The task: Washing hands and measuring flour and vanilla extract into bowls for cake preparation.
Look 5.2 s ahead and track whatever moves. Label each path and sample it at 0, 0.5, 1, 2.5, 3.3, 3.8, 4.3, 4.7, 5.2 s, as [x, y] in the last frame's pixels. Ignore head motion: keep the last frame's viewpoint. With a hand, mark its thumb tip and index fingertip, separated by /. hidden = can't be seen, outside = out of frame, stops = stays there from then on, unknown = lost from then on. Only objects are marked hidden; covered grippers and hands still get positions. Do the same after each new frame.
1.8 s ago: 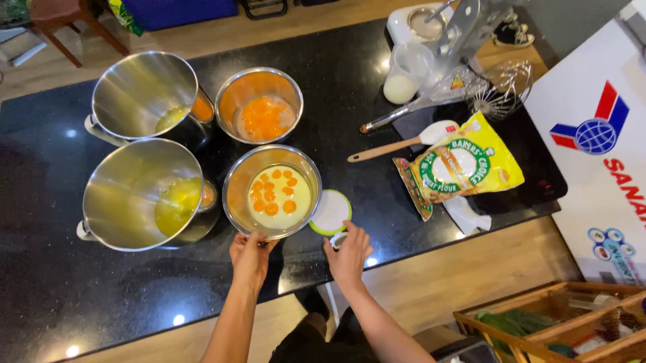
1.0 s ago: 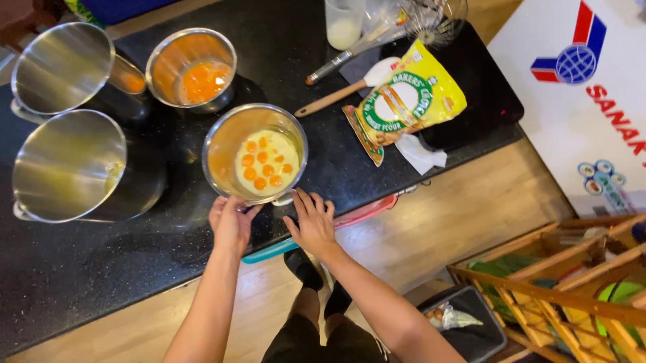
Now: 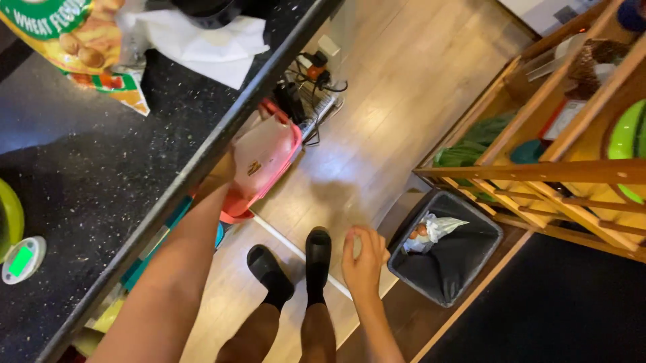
clear plastic bag of white powder: [262, 156] [262, 156] [274, 153] outside outside hidden hidden hidden hidden
left hand: [269, 161]/[267, 153] [274, 126]/[264, 112] [243, 141]/[242, 143] unknown
right hand: [348, 237]/[349, 232] [339, 242]/[338, 237] [335, 243]/[334, 238] [138, 207]/[185, 144] unknown

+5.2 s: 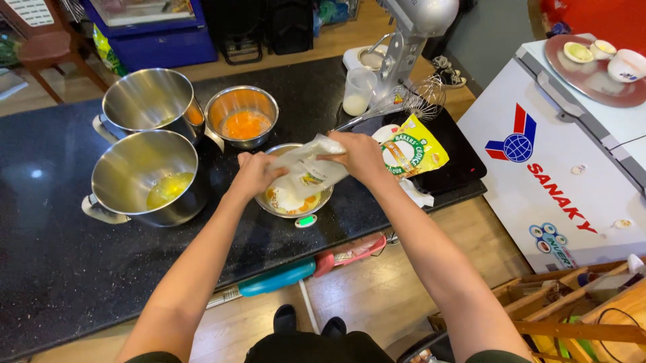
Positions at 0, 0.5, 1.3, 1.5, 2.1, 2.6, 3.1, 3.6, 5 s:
clear plastic bag of white powder: [309, 166] [311, 167] [314, 166] [314, 164] [315, 162] [313, 161] [311, 159] [315, 163] [326, 151]
left hand: [287, 173]/[284, 166] [288, 172]/[283, 164] [292, 167]/[288, 162] [290, 167]/[287, 162] [291, 165]/[288, 160] [286, 166]/[285, 162] [288, 162]/[284, 159] [296, 172]/[291, 160] [299, 162]/[287, 158]
right hand: [318, 155]/[328, 141] [322, 155]/[331, 145] [329, 154]/[339, 144] [327, 152]/[337, 142] [330, 152]/[337, 140] [324, 153]/[331, 145] [331, 150]/[332, 141] [331, 151]/[334, 145] [354, 157]/[361, 148]

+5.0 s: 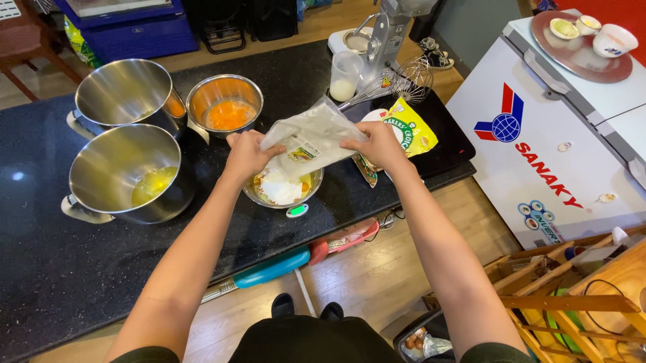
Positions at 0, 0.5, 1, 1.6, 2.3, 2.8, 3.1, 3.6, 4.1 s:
clear plastic bag of white powder: [313, 139] [310, 136] [325, 137] [349, 159] [343, 161] [347, 156] [343, 156] [357, 169] [420, 257]
left hand: [285, 151]/[273, 147] [285, 152]/[274, 145] [296, 143]/[290, 135] [320, 143]/[319, 127] [352, 116]/[356, 98] [386, 104]/[388, 90] [387, 98]/[389, 85] [355, 103]/[347, 92] [393, 238]/[385, 227]
right hand: [341, 144]/[348, 134] [342, 136]/[351, 134] [353, 148]/[358, 141] [363, 178]/[363, 175] [350, 196]/[338, 196] [340, 193]/[323, 193] [338, 193]/[317, 194] [357, 212]/[342, 210] [398, 301]/[386, 299]

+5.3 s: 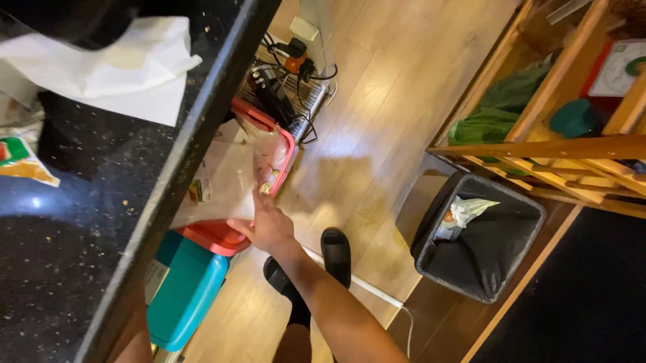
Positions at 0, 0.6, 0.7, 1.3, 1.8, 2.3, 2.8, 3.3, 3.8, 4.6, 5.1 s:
clear plastic bag of white powder: [217, 182] [234, 163] [239, 167] [251, 185] stops
yellow and green wheat flour bag: hidden [200, 144] [200, 144] hidden hidden [165, 187] outside hidden hidden hidden hidden
left hand: [207, 198]/[207, 196] [223, 163]/[220, 165] [227, 170]/[224, 172] [187, 171]/[183, 170] [141, 156]/[138, 156] [159, 250]/[161, 234] unknown
right hand: [231, 223]/[259, 191] [212, 253]/[230, 220] [211, 252]/[232, 221] [282, 245]/[284, 245] [295, 249]/[296, 248] [252, 225]/[252, 218] [430, 350]/[387, 321] outside unknown

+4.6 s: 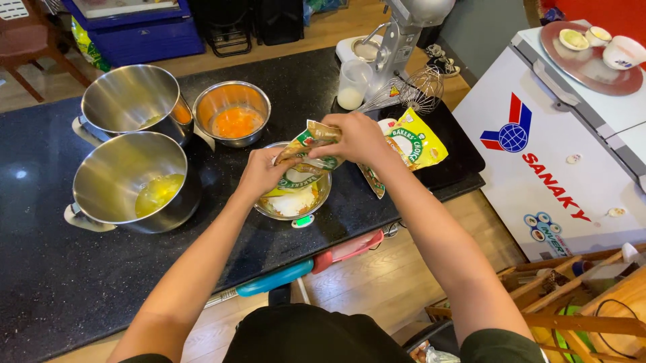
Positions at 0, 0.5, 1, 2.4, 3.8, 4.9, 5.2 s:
yellow and green wheat flour bag: [306, 156] [306, 160] [299, 162] [302, 166] [303, 148] [304, 143] [307, 143]
left hand: [298, 162]/[300, 151] [298, 160]/[291, 154] [289, 178]/[282, 162] [302, 187]/[298, 166] [295, 165]/[292, 152] [289, 167]/[285, 158] [286, 166]/[283, 157]
right hand: [310, 157]/[327, 138] [328, 149]/[330, 140] [321, 148]/[323, 141] [322, 148]/[324, 141] [320, 132]/[321, 126] [323, 125]/[323, 123] [333, 121]/[333, 119]

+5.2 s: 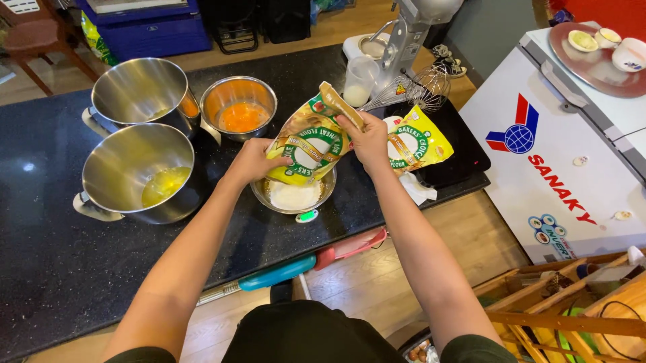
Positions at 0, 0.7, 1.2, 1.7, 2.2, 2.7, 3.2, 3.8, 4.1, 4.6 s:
yellow and green wheat flour bag: [312, 140] [303, 142] [305, 138] [303, 136] [309, 136] [309, 131] stops
left hand: [290, 162]/[287, 154] [288, 162]/[285, 151] [287, 160]/[283, 153] [281, 159]/[279, 151] [287, 156]/[285, 146] [284, 159]/[277, 146] [289, 166]/[286, 149] stops
right hand: [338, 118]/[338, 116] [327, 120]/[327, 116] [326, 122]/[327, 120] [354, 136]/[355, 121] [360, 113]/[362, 108] [362, 114]/[367, 112] [321, 151]/[325, 142] [320, 150]/[324, 142] [317, 153]/[321, 148] [319, 150]/[320, 142]

